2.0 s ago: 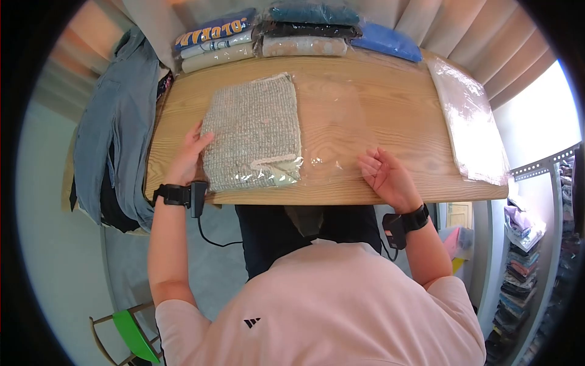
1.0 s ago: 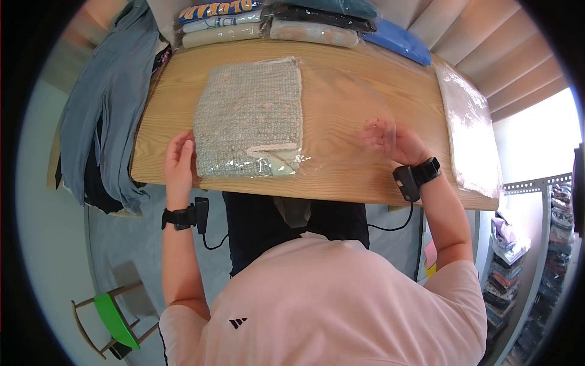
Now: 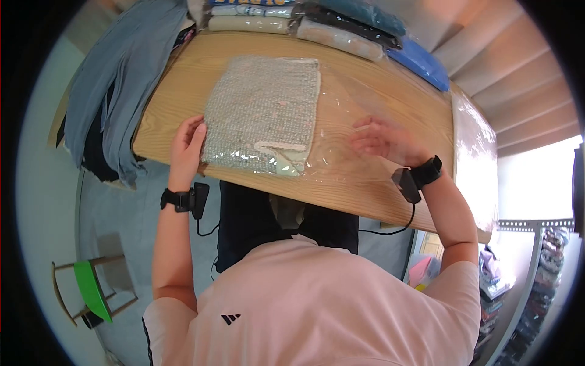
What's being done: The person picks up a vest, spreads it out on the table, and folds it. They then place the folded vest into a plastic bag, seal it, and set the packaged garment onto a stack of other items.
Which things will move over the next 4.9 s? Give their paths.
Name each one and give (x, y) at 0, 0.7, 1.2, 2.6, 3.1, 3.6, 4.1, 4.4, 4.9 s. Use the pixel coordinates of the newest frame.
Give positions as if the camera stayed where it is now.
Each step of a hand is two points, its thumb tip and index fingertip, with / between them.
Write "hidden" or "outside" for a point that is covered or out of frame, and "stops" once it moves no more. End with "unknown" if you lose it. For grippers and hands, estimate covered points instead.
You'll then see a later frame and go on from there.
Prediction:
knit vest in clear plastic bag: (264, 116) (258, 118) (255, 119) (318, 129) (310, 131) (349, 95) (327, 152) (326, 160) (332, 142)
left hand: (201, 125)/(204, 118) (209, 128)/(207, 118) (210, 127)/(207, 118) (257, 75)/(262, 73) (308, 53)/(303, 65) outside/(296, 5) (241, 190)/(243, 190) (239, 205)/(248, 185) (263, 181)/(276, 174)
right hand: (367, 133)/(349, 132) (306, 153)/(281, 142) (301, 160)/(276, 156) (431, 161)/(422, 153) (396, 128)/(386, 124) (460, 109)/(451, 103) (400, 207)/(397, 207) (390, 225)/(397, 212) (385, 202)/(380, 192)

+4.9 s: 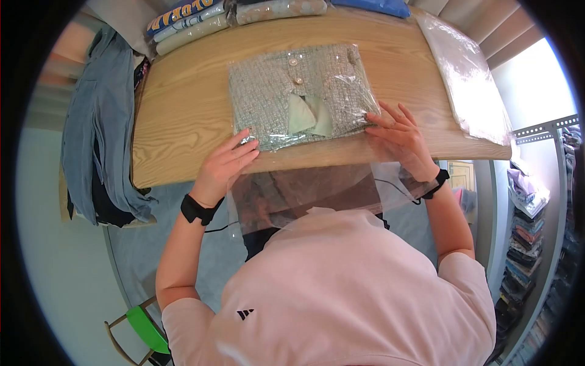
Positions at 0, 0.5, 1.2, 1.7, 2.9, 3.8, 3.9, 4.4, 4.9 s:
knit vest in clear plastic bag: (302, 101) (303, 97) (301, 98) (296, 88) (293, 92) (291, 109) (283, 98) (275, 67) (294, 103)
left hand: (249, 162)/(257, 151) (240, 164)/(245, 156) (230, 129)/(237, 143) (289, 119)/(287, 84) (256, 145)/(264, 101) (191, 106)/(204, 118) (183, 90)/(201, 102) (218, 110)/(214, 86) (232, 115)/(228, 110)
right hand: (380, 140)/(370, 132) (388, 139)/(379, 134) (390, 114)/(392, 108) (325, 116)/(319, 88) (364, 115)/(352, 97) (378, 130)/(373, 85) (358, 115)/(349, 85) (343, 70)/(340, 54) (361, 81)/(350, 88)

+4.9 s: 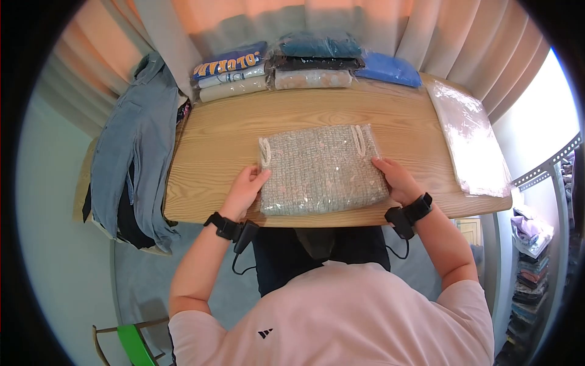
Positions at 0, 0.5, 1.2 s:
knit vest in clear plastic bag: (321, 170) (309, 170) (222, 41)
left hand: (270, 175)/(265, 169) (271, 204)/(252, 169) (181, 52)/(179, 47)
right hand: (377, 155)/(368, 160) (360, 181)/(352, 162) (258, 24)/(255, 27)

